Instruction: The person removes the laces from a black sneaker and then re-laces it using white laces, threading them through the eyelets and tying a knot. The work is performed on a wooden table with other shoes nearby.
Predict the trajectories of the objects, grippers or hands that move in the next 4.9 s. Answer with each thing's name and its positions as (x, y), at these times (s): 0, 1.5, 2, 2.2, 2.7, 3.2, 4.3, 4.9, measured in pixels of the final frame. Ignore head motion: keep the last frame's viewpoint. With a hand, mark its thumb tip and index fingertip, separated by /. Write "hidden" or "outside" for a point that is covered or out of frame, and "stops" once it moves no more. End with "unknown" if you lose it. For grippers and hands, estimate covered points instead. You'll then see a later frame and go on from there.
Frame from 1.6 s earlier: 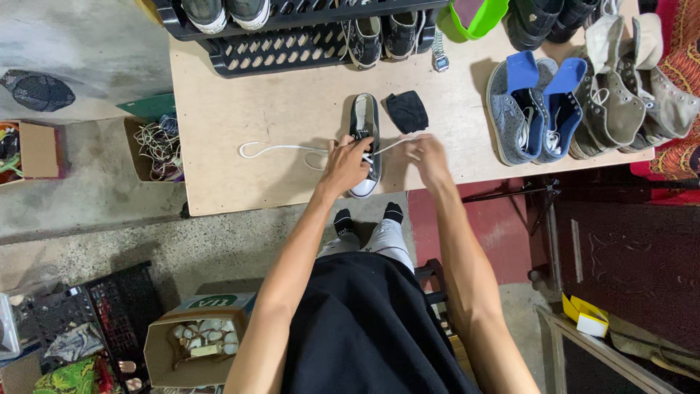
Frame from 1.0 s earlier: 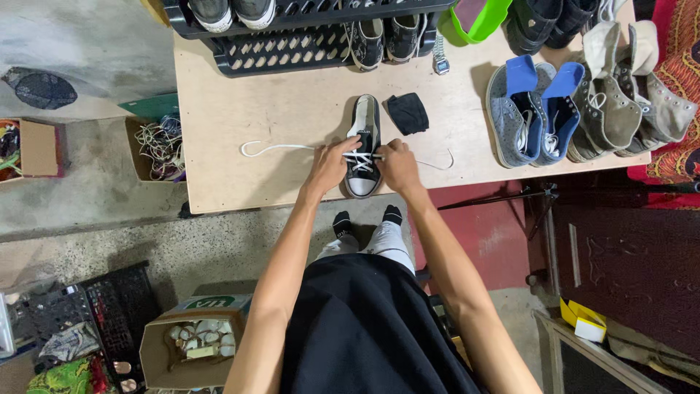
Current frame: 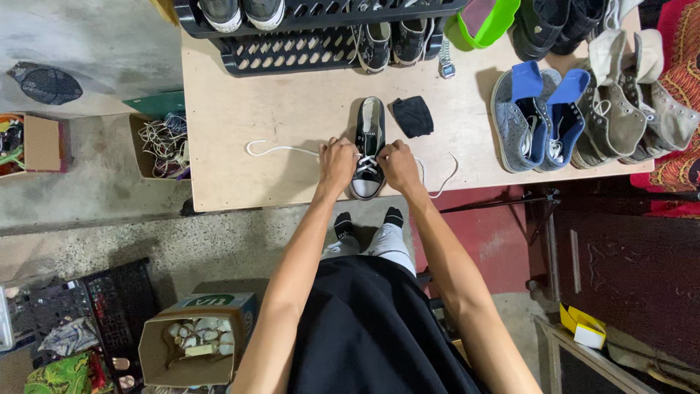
white shoelace: (367, 161) (371, 155) (374, 160) (375, 160) (369, 162) (369, 160) (369, 159) (353, 156)
left hand: (357, 157)/(356, 156) (342, 133)/(341, 130) (366, 140)/(366, 132) (372, 152)/(362, 146) (359, 153)/(359, 147) (360, 154)/(361, 145) (360, 155)/(361, 147) (318, 150)/(317, 148)
right hand: (380, 159)/(382, 156) (476, 133)/(473, 141) (412, 136)/(411, 135) (394, 147)/(394, 143) (375, 152)/(375, 148) (372, 153)/(371, 147) (376, 157)/(373, 149) (392, 155)/(375, 148)

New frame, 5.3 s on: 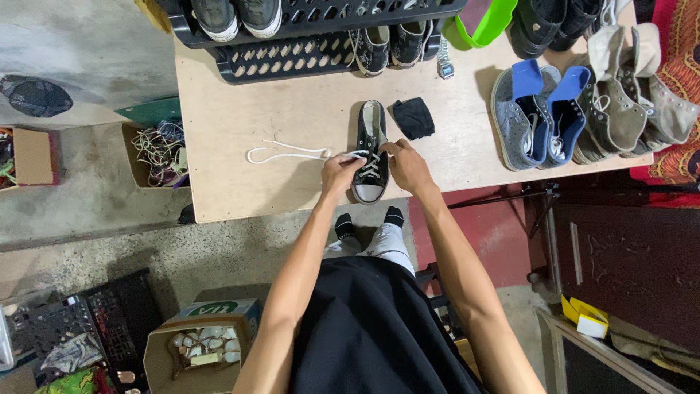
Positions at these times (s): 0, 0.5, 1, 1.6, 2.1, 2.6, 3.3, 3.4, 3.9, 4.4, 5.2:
white shoelace: (355, 156) (352, 150) (356, 157) (340, 163) (354, 166) (353, 160) (358, 156) (359, 159) (374, 156) (377, 158) (366, 156)
left hand: (361, 162)/(357, 162) (349, 153)/(344, 150) (358, 154)/(339, 143) (259, 150)/(246, 147) (354, 176)/(326, 130) (332, 165)/(331, 141) (342, 145)/(348, 137) (349, 151)/(356, 139) (370, 156)/(375, 151) (375, 155)/(381, 134) (345, 152)/(364, 138)
right hand: (393, 158)/(382, 150) (388, 161)/(376, 149) (385, 166)/(376, 150) (378, 160)/(371, 147) (357, 154)/(354, 163) (365, 138)/(356, 147) (385, 148)/(387, 149) (377, 154)/(384, 157) (386, 155)/(383, 159) (390, 152)/(388, 154) (389, 156)/(388, 151)

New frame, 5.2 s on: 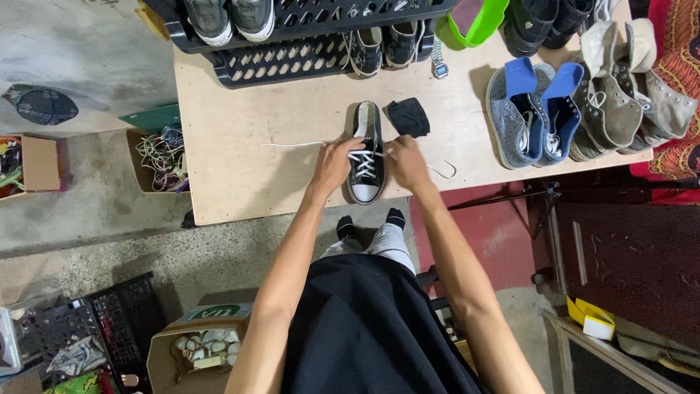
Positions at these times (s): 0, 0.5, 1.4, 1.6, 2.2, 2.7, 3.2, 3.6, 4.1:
white shoelace: (365, 156) (366, 156) (366, 157) (384, 153) (370, 160) (367, 158) (361, 158) (362, 159) (352, 152)
left hand: (344, 152)/(362, 138) (341, 152)/(357, 139) (331, 145)/(330, 134) (394, 159)/(395, 142) (384, 182)/(386, 169) (360, 152)/(357, 148) (355, 153)/(352, 149) (349, 150)/(355, 140) (279, 138)/(275, 126)
right hand: (388, 155)/(386, 150) (417, 151)/(412, 157) (454, 133)/(458, 149) (432, 133)/(434, 145) (408, 127)/(395, 121) (375, 148)/(376, 145) (364, 150)/(364, 147) (364, 152)/(362, 149) (375, 153)/(372, 146)

